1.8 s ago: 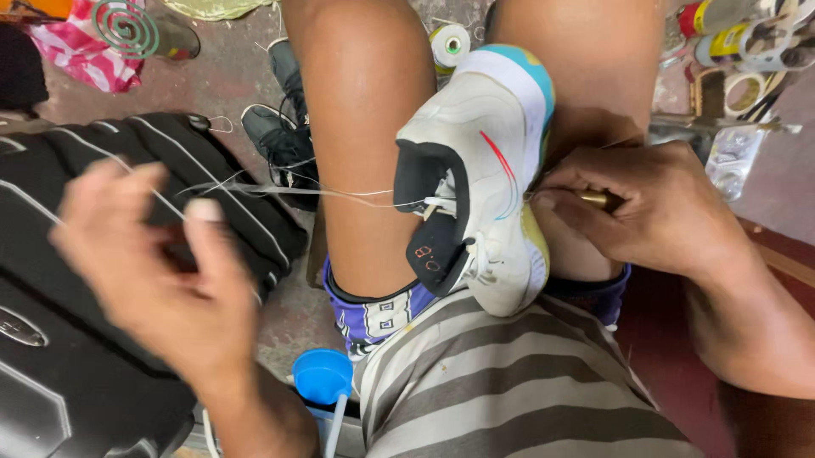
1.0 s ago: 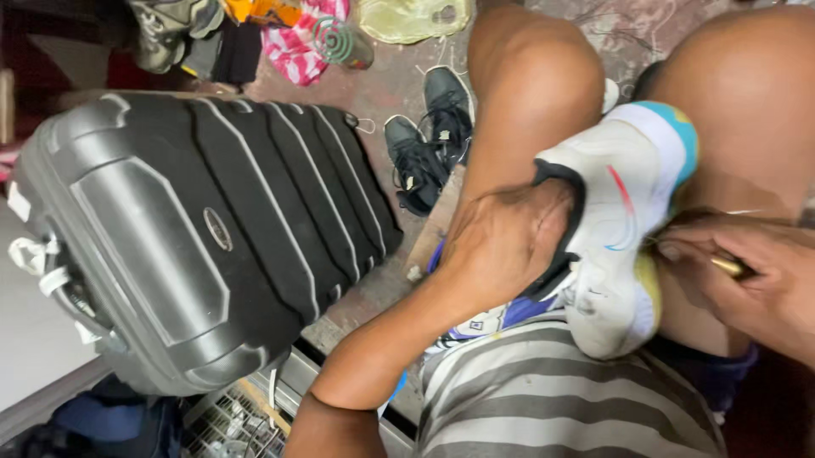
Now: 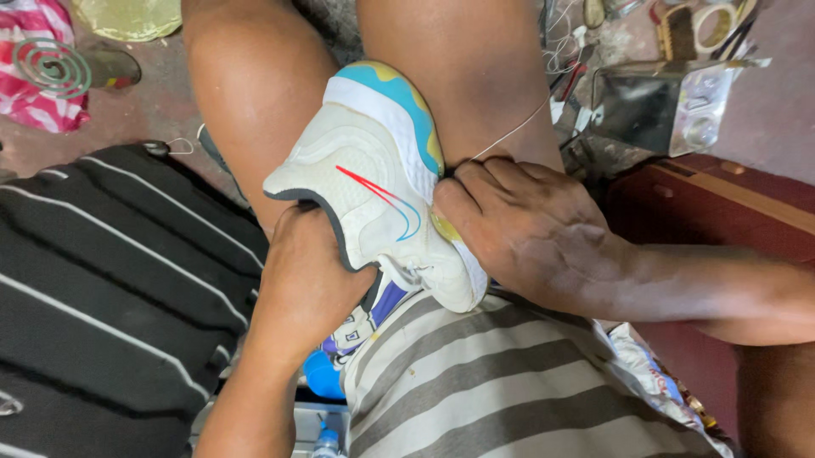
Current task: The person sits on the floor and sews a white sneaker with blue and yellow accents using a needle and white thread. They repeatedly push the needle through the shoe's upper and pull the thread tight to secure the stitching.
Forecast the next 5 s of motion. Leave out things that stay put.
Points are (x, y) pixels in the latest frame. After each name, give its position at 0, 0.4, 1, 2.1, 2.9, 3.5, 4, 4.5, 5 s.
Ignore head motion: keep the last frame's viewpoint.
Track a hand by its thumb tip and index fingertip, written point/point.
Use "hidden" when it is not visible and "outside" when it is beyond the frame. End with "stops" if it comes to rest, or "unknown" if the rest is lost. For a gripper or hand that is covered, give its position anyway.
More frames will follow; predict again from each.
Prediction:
wooden-handled stitching awl: hidden hidden hidden hidden hidden (515, 198) (537, 196) (562, 187) (530, 195)
white thread: (490, 146) (465, 181) (468, 193) (447, 229) (470, 232) (460, 178) (454, 197) (455, 187) (461, 188)
left hand: (369, 257)/(368, 212) (376, 253)/(378, 215) (432, 281)/(435, 255) (481, 264)/(431, 139) (463, 254)/(453, 177) (329, 247)/(301, 250) (321, 243)/(296, 255) (309, 241)/(281, 260) (309, 236)/(281, 257)
right hand: (460, 220)/(458, 206) (462, 209)/(528, 177) (508, 206)/(553, 195) (466, 228)/(467, 215) (485, 221)/(469, 182) (531, 197)/(515, 156) (500, 195)/(489, 165) (534, 176)/(538, 164) (491, 221)/(483, 168)

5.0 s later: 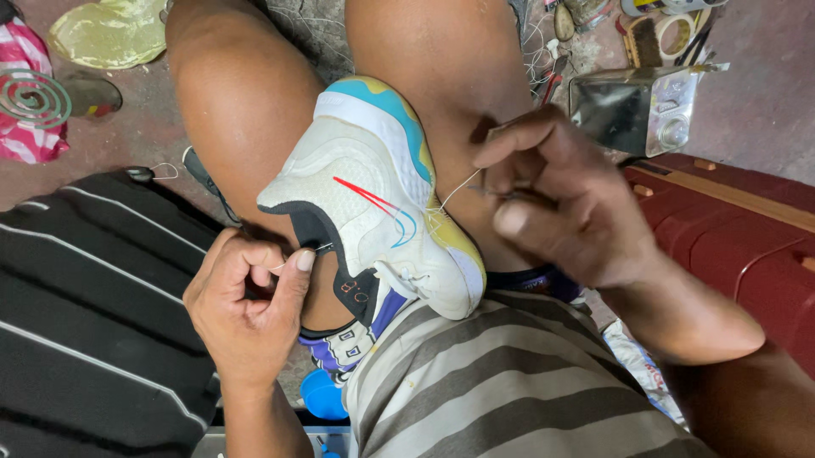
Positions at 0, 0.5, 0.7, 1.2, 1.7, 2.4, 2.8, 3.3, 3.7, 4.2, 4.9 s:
white sneaker with blue and yellow sole: (376, 200) (376, 200) (376, 200) (376, 200) (376, 200) (376, 200) (378, 197) (373, 198) (375, 200) (374, 196) (361, 186)
wooden-handled stitching awl: (525, 195) (505, 218) (496, 210) (494, 201) (493, 211) (507, 191) (476, 223) (473, 226) (481, 227) (476, 222) (436, 236)
white thread: (456, 191) (459, 196) (444, 208) (441, 209) (447, 191) (452, 184) (257, 242) (452, 208) (461, 208) (461, 214) (461, 136)
left hand: (307, 246)/(279, 268) (307, 245)/(279, 267) (308, 247)/(280, 269) (310, 248)/(282, 270) (314, 248)/(282, 266) (309, 253)/(269, 279) (153, 227)/(144, 280) (369, 261)/(350, 219) (362, 239)/(334, 257) (328, 242)/(307, 272) (353, 248)/(314, 278)
right hand: (488, 222)/(478, 170) (488, 223)/(492, 205) (469, 211)/(472, 198) (460, 204)/(468, 189) (452, 248)/(463, 174) (501, 198)/(493, 142) (418, 254)/(433, 172) (420, 260)/(432, 174) (432, 265)/(447, 143) (461, 248)/(465, 206) (399, 239)/(418, 234)

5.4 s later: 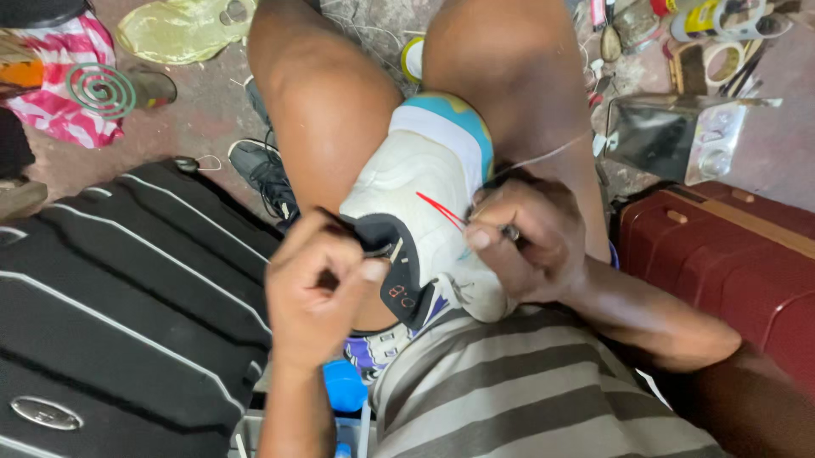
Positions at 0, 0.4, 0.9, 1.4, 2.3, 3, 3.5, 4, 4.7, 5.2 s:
white sneaker with blue and yellow sole: (423, 204) (453, 218) (480, 229) (467, 234) (450, 201) (466, 213) (462, 228) (467, 235) (424, 286) (457, 236)
wooden-handled stitching awl: (509, 233) (691, 152) (598, 256) (571, 253) hidden hidden (568, 224) (570, 217) (563, 228) hidden
white thread: (528, 160) (539, 204) (635, 199) (635, 199) (635, 199) (635, 199) (333, 316) (298, 290) (285, 292) (514, 244)
left hand: (382, 257)/(350, 274) (377, 324)/(328, 253) (454, 256)/(450, 228) (454, 259)/(453, 233) (464, 242)/(460, 237) (479, 236)/(466, 218) (393, 298)/(364, 256) (409, 298)/(427, 267) (386, 270)/(398, 251) (432, 254)/(428, 248)
right hand: (478, 231)/(484, 231) (699, 140)/(669, 139) (561, 247)/(543, 227) (545, 247)/(524, 229) (517, 229)/(505, 215) (490, 221)/(506, 210) (524, 226)/(524, 210) (540, 215)/(537, 208) (533, 228)/(530, 217) (513, 238)/(514, 225)

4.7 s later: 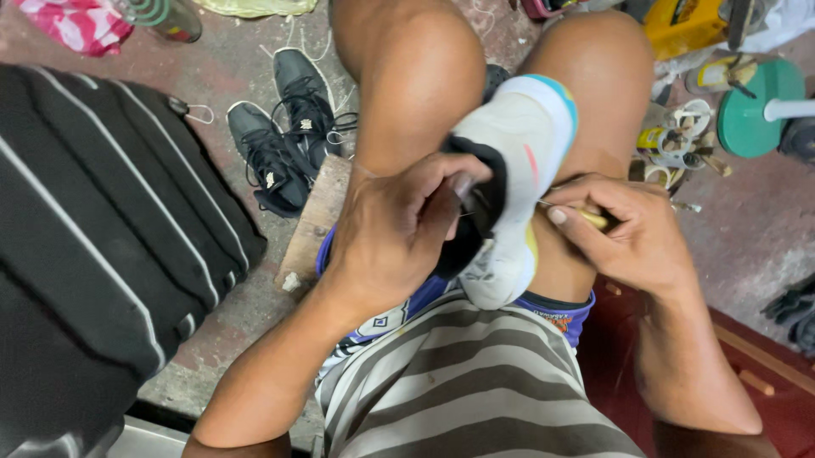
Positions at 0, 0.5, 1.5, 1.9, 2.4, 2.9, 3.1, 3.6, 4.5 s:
white sneaker with blue and yellow sole: (513, 184) (527, 173) (518, 168) (532, 153) (532, 153) (532, 153) (532, 153) (532, 153) (491, 172)
wooden-handled stitching awl: (583, 216) hidden hidden hidden hidden (636, 240) (639, 248) (631, 241) (615, 227)
white thread: (369, 172) (570, 192) (574, 185) (603, 180) (622, 177) (640, 196) (631, 226) (601, 195) (626, 181)
left hand: (454, 189)/(468, 176) (477, 203)/(473, 200) (479, 214)/(455, 212) (444, 209)/(441, 199) (555, 230)/(582, 193) (567, 236)/(590, 176) (570, 244)/(608, 165) (582, 264)/(603, 157) (466, 222)/(467, 195)
right hand: (557, 212)/(556, 204) (542, 214)/(547, 202) (529, 212)/(578, 210) (589, 204)/(631, 203) (580, 223)/(612, 220) (579, 231)/(594, 224) (596, 269)/(605, 261) (679, 190)/(678, 176) (578, 246)/(584, 180)

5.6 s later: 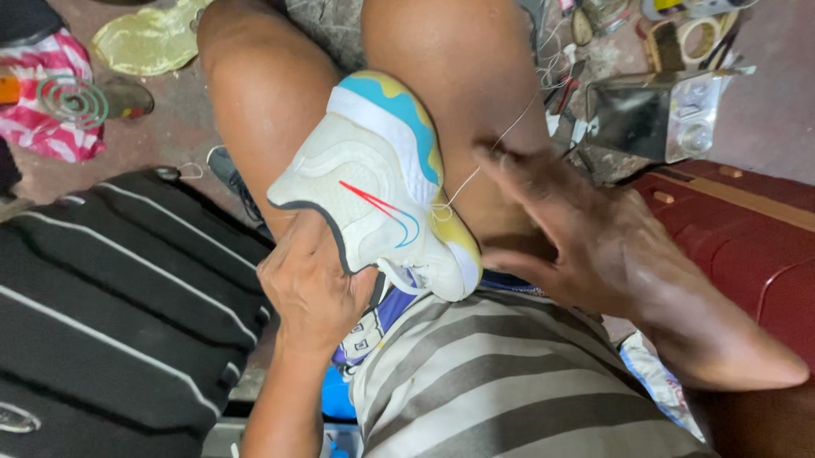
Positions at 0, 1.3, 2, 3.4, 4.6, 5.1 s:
white sneaker with blue and yellow sole: (378, 188) (354, 179) (328, 177) (411, 227) (385, 205) (374, 203)
white thread: (452, 197) (463, 131) (445, 116) (490, 154) stops
left hand: (377, 253)/(350, 217) (364, 249)/(352, 247) (339, 233)/(327, 235) (380, 233)/(383, 198) (402, 230)/(395, 224) (402, 230)/(396, 226)
right hand: (471, 257)/(463, 143) (353, 221)/(373, 212) (330, 189)/(347, 188) (503, 237)/(476, 214) (475, 231)/(449, 203) (435, 220)/(451, 211)

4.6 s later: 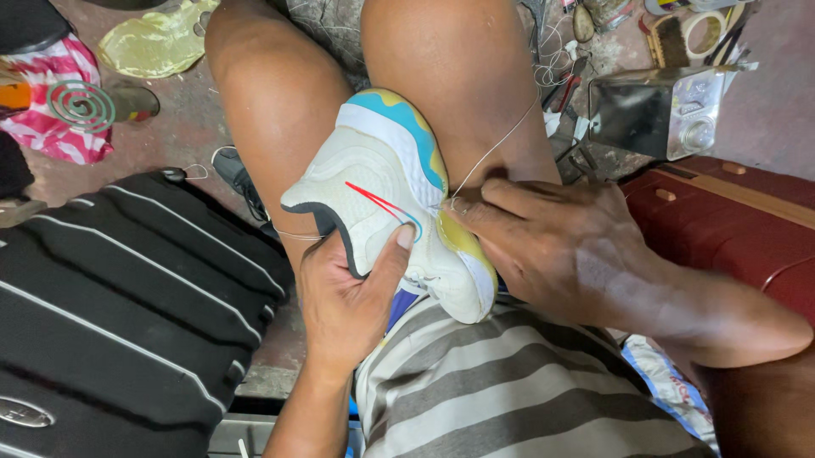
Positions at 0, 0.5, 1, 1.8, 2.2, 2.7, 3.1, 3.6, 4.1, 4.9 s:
white sneaker with blue and yellow sole: (391, 206) (380, 204) (404, 205) (382, 215) (384, 207) (380, 200) (379, 208) (368, 202) stops
white thread: (484, 158) (484, 158) (317, 242) (447, 199) (445, 191) (499, 138) (449, 196) (467, 189) (463, 184) (317, 242)
left hand: (407, 232)/(401, 225) (408, 231)/(401, 227) (288, 279)/(274, 247) (338, 221)/(340, 237) (376, 242)/(384, 230) (387, 242)/(380, 216) (374, 235)/(376, 224) (310, 260)/(294, 241) (457, 224)/(451, 212) (478, 276)/(436, 173)
right hand: (480, 234)/(454, 205) (440, 222)/(456, 214) (479, 201)/(471, 189) (458, 213)/(457, 197) (454, 216)/(450, 204) (460, 219)/(455, 198) (434, 225)/(486, 195) (510, 191)/(550, 178) (480, 233)/(517, 206) (473, 241)/(458, 209)

